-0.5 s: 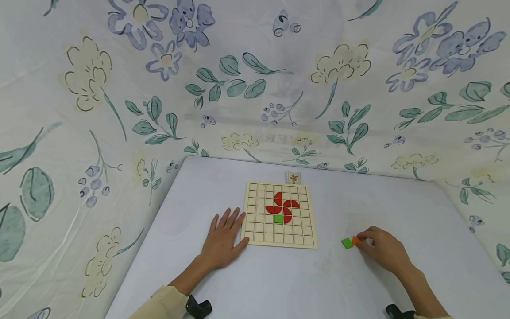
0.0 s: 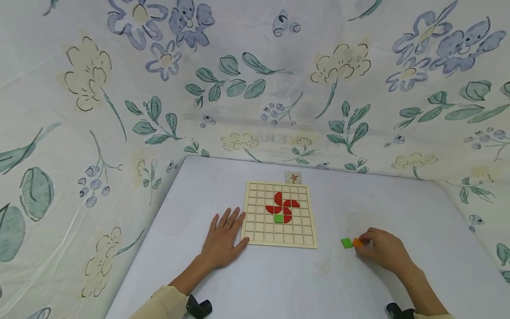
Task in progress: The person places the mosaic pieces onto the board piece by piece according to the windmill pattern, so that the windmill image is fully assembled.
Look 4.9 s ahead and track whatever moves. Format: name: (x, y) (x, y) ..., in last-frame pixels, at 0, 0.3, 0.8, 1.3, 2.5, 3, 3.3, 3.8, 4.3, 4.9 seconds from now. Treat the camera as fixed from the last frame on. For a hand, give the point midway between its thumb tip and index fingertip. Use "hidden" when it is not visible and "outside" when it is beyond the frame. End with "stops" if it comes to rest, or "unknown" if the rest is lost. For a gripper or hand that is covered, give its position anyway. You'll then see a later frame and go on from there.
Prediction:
orange square tile: (358, 243) (355, 238) (330, 227) (297, 226) (277, 227) stops
right hand: (353, 248) (350, 241) (327, 230) (292, 228) (273, 229) (277, 223) (276, 224) (274, 225) (285, 226) (311, 233)

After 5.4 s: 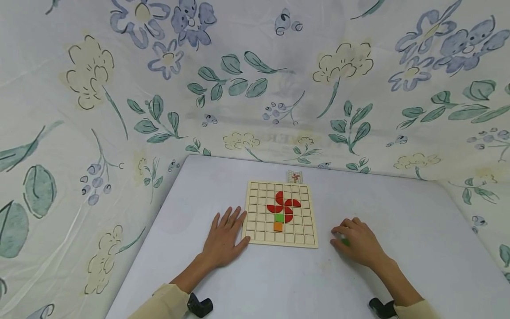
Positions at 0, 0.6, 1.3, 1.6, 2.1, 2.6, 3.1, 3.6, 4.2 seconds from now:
green square tile: (346, 242) (348, 241) (347, 249) (334, 245) (312, 240) (294, 236) (281, 236) stops
right hand: (328, 238) (334, 243) (339, 251) (327, 247) (304, 242) (286, 237) (273, 236) (271, 237) (274, 240)

